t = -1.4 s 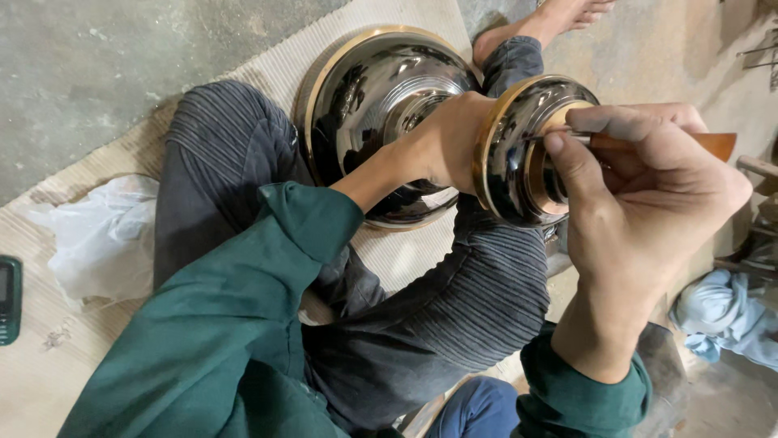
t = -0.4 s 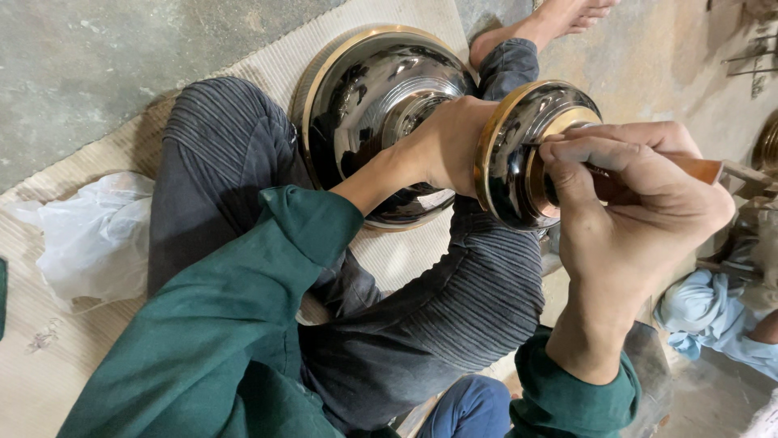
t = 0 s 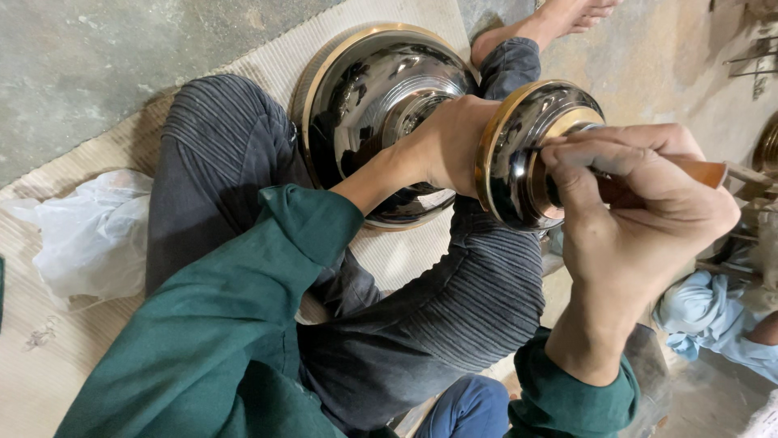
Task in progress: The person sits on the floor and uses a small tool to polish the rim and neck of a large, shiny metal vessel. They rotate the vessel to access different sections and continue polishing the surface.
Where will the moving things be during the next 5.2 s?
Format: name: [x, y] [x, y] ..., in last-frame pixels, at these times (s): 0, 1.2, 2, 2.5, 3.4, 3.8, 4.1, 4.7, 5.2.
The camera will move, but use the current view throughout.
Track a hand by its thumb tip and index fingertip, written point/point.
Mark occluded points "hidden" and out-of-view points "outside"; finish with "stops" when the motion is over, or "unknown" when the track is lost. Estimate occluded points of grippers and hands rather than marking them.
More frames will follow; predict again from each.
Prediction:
small orange-handled polishing tool: [632, 168] [625, 174] [620, 184] [625, 188] [635, 160] [632, 166] [641, 159] [630, 163] [627, 173]
left hand: [505, 199]/[511, 133] [503, 197]/[510, 133] [501, 198]/[511, 132] [528, 195]/[515, 113] [505, 196]/[520, 128] [503, 195]/[516, 130] stops
right hand: [564, 153]/[565, 147] [556, 167]/[558, 168] [555, 186]/[553, 182] [547, 191]/[555, 185] [567, 155]/[572, 152] [560, 155]/[568, 160] [570, 156]/[566, 152] [565, 161]/[566, 159] [568, 176]/[559, 172]

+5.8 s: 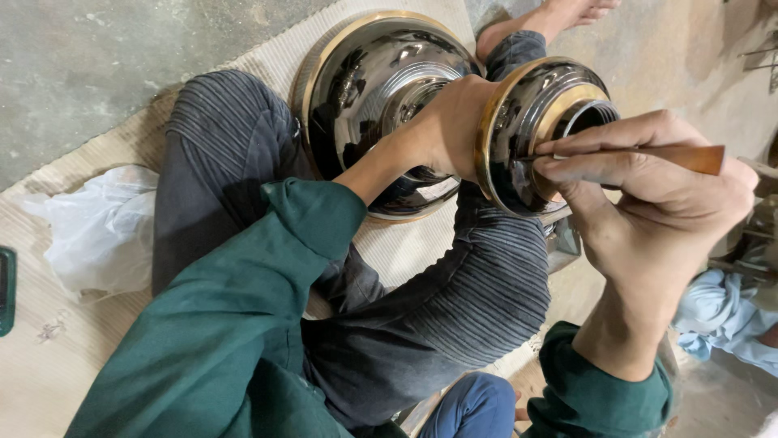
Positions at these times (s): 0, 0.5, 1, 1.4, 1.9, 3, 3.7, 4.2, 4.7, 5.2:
small orange-handled polishing tool: [627, 156] [627, 166] [628, 173] [625, 177] [633, 155] [627, 161] [623, 168] [629, 176] [637, 148] [636, 155]
left hand: [502, 185]/[511, 122] [502, 190]/[514, 121] [501, 188]/[516, 118] [516, 191]/[527, 94] [496, 195]/[502, 127] [496, 191]/[507, 118] [493, 192]/[505, 119] [533, 186]/[517, 98] [494, 199]/[504, 135] [494, 198]/[509, 128]
right hand: [566, 165]/[557, 163] [566, 175]/[553, 167] [562, 183]/[557, 178] [553, 192]/[552, 186] [559, 155]/[562, 154] [573, 176]/[561, 173] [554, 177]/[549, 173] [561, 188]/[553, 180] [565, 138]/[565, 143] [561, 147]/[568, 146]

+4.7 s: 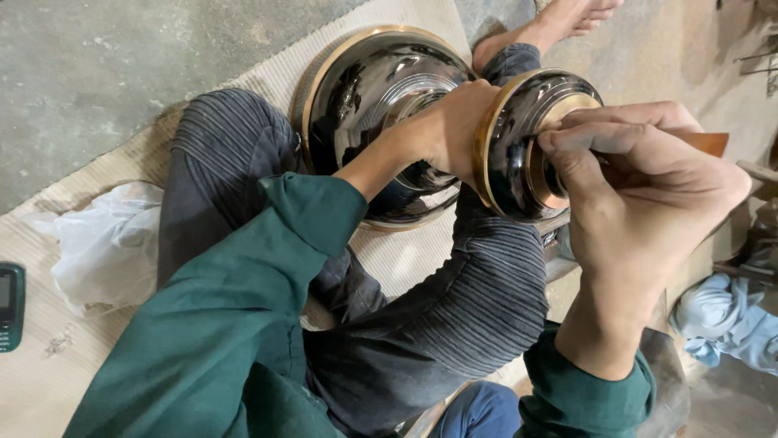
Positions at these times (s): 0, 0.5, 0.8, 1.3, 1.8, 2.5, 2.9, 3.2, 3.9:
small orange-handled polishing tool: [632, 141] [631, 148] [630, 146] [625, 157] [623, 166] [628, 173] [631, 146] stops
left hand: [495, 199]/[504, 137] [495, 198]/[509, 130] [495, 195]/[512, 127] [495, 195]/[502, 134] [496, 192]/[496, 138] [531, 189]/[518, 97] [496, 196]/[507, 133] [496, 197]/[507, 133] [495, 196]/[501, 137]
right hand: [563, 134]/[563, 138] [559, 142]/[566, 140] [558, 151]/[564, 147] [567, 169]/[558, 167] [568, 183]/[555, 175] [566, 188]/[558, 182] [564, 143]/[564, 150] [570, 145]/[565, 146] [559, 144]/[564, 146]

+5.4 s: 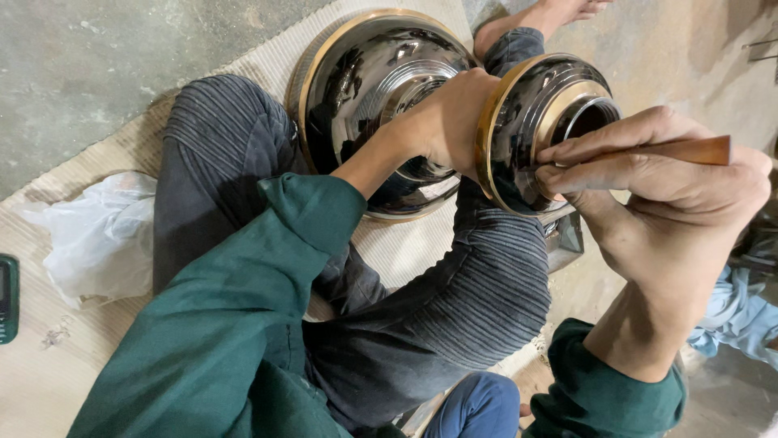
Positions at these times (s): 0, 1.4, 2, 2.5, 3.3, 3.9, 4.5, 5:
small orange-handled polishing tool: [632, 155] [648, 140] [641, 147] [635, 156] [635, 167] [636, 163] [637, 150] [635, 153]
left hand: [496, 189]/[498, 131] [499, 187]/[500, 133] [499, 188]/[499, 135] [497, 188]/[497, 133] [494, 186]/[499, 130] [517, 180]/[504, 117] [502, 187]/[505, 128] [502, 186]/[505, 129]
right hand: [568, 168]/[561, 164] [570, 133]/[576, 132] [569, 152]/[568, 148] [571, 167]/[562, 168] [553, 176]/[559, 173] [555, 162]/[562, 167] [566, 145]/[565, 141] [561, 149]/[570, 152]

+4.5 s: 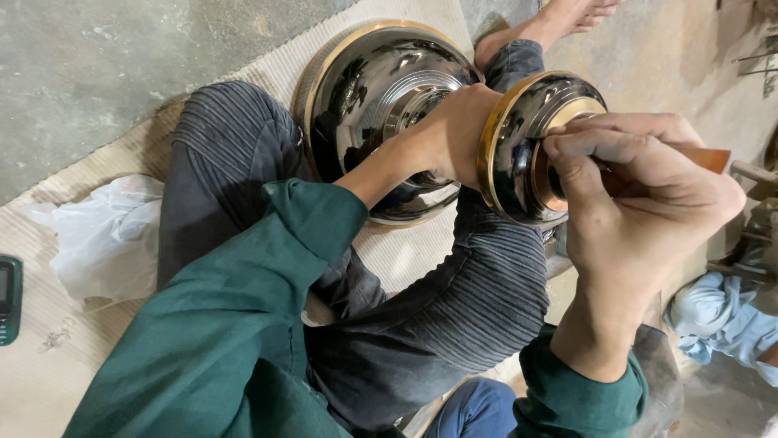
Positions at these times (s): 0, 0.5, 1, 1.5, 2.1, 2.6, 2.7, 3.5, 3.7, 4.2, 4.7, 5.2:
small orange-handled polishing tool: [636, 152] [634, 155] [630, 161] [629, 167] [630, 153] [633, 155] [631, 153] [628, 160] [628, 166] [630, 172] [628, 180] [626, 185]
right hand: [568, 147]/[567, 142] [562, 151]/[571, 153] [569, 171]/[565, 168] [556, 172]/[563, 175] [559, 150]/[561, 150] [560, 147]/[564, 148] [556, 151]/[560, 152] [564, 169]/[557, 171] [565, 177]/[558, 173] [553, 178]/[558, 182] [550, 191]/[558, 190] [553, 199]/[558, 195]

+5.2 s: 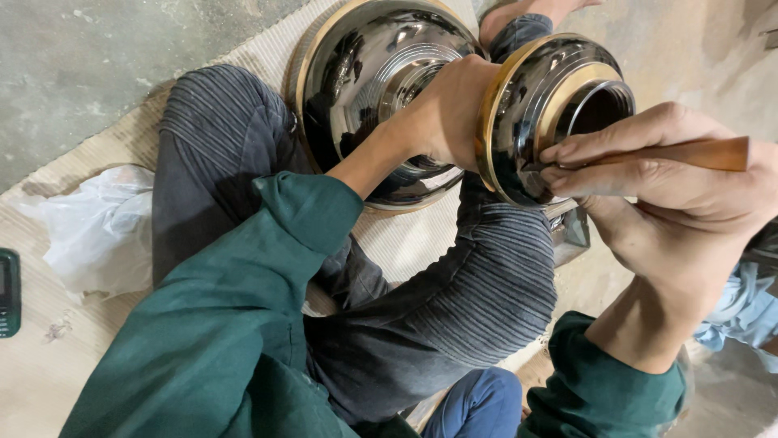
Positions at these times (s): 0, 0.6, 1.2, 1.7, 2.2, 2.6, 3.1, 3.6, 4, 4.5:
shiny black metal vessel with gold bands: [418, 89] [417, 88] [430, 98] [517, 149] [509, 155] [501, 151] [443, 127] [468, 114] [445, 118] [465, 162]
small orange-handled polishing tool: [643, 157] [648, 163] [639, 295] [564, 340] [551, 344] [569, 342] [637, 191] [564, 147] [557, 218] [553, 344]
left hand: [506, 174]/[513, 106] [502, 172]/[510, 105] [499, 171]/[510, 113] [512, 203]/[540, 46] [582, 201]/[621, 82] [520, 142]/[524, 40] [376, 122]/[357, 88] [463, 160]/[486, 62] [371, 90]/[351, 38] [378, 57]/[346, 72]
right hand: [561, 176]/[566, 171] [568, 195]/[570, 186] [589, 280]/[606, 289] [564, 348]/[563, 336] [549, 341]/[547, 328] [570, 345]/[573, 329] [576, 170]/[605, 146] [507, 146]/[542, 119] [491, 201]/[534, 182] [523, 310]/[534, 310]

